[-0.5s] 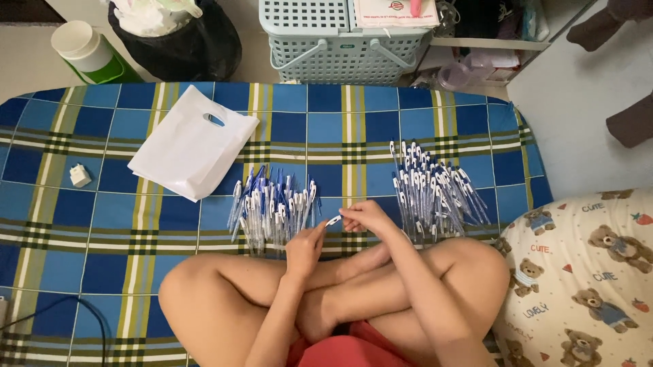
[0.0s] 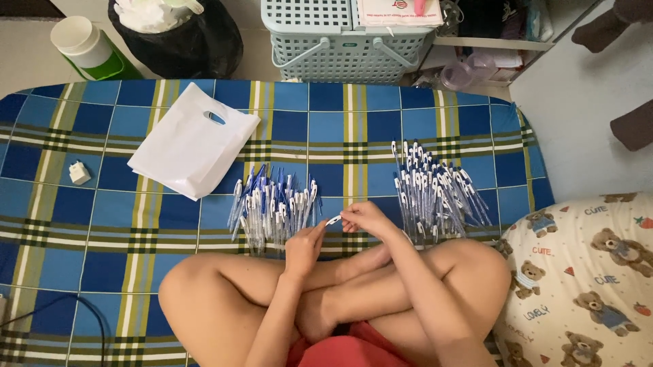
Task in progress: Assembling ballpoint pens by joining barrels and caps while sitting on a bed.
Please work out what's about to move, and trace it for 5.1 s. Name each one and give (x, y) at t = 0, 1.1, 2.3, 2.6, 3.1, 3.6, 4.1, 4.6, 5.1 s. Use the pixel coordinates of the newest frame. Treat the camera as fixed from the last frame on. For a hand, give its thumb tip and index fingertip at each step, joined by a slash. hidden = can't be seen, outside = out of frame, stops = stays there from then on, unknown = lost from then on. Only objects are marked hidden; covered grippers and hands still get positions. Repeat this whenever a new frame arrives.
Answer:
clear pen with white clip: (330, 222) (314, 218) (319, 196) stops
clear pen with white clip: hidden hidden (398, 197) (393, 197) (355, 197) (331, 214) (329, 217) (327, 219) (328, 213)
blue pen cap: hidden hidden hidden hidden hidden hidden (340, 207) (352, 195) (341, 202)
left hand: (324, 230)/(328, 220) (309, 227)/(312, 218) (318, 206)/(315, 192) (318, 209)/(317, 196) (330, 219)/(326, 208) (331, 219)/(331, 213) (329, 219)/(331, 215) (329, 220)/(334, 220) (319, 217)/(320, 220)
right hand: (340, 212)/(341, 219) (351, 195)/(347, 199) (396, 193)/(405, 193) (389, 195)/(395, 194) (351, 200)/(354, 191) (339, 198)/(339, 204) (339, 205)/(339, 206) (359, 184)/(357, 188) (339, 195)/(334, 206)

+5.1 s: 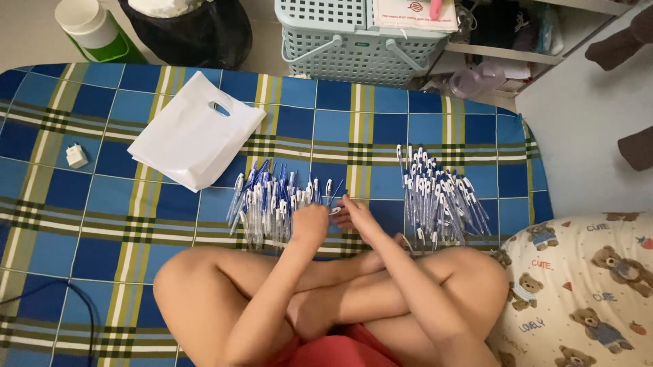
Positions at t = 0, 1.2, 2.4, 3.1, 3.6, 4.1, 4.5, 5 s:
clear pen with white clip: (331, 212) (342, 214) (323, 199) stops
clear pen with white clip: hidden hidden (402, 191) (330, 219) (331, 222) (325, 217) (333, 210) (328, 213)
blue pen cap: hidden hidden hidden hidden (340, 211) (360, 198) (345, 203) (349, 197)
left hand: (321, 215)/(322, 218) (340, 219)/(339, 215) (325, 220)/(325, 213) (336, 225)/(330, 218) (336, 228)/(335, 223) (330, 220)/(328, 220) (332, 215)/(330, 211) (330, 219)/(326, 214)
right hand: (343, 194)/(336, 205) (350, 194)/(351, 189) (391, 199)/(393, 204) (334, 207)/(337, 209) (338, 206)/(338, 208) (365, 187)/(362, 189) (343, 195)/(341, 201) (352, 187)/(349, 190)

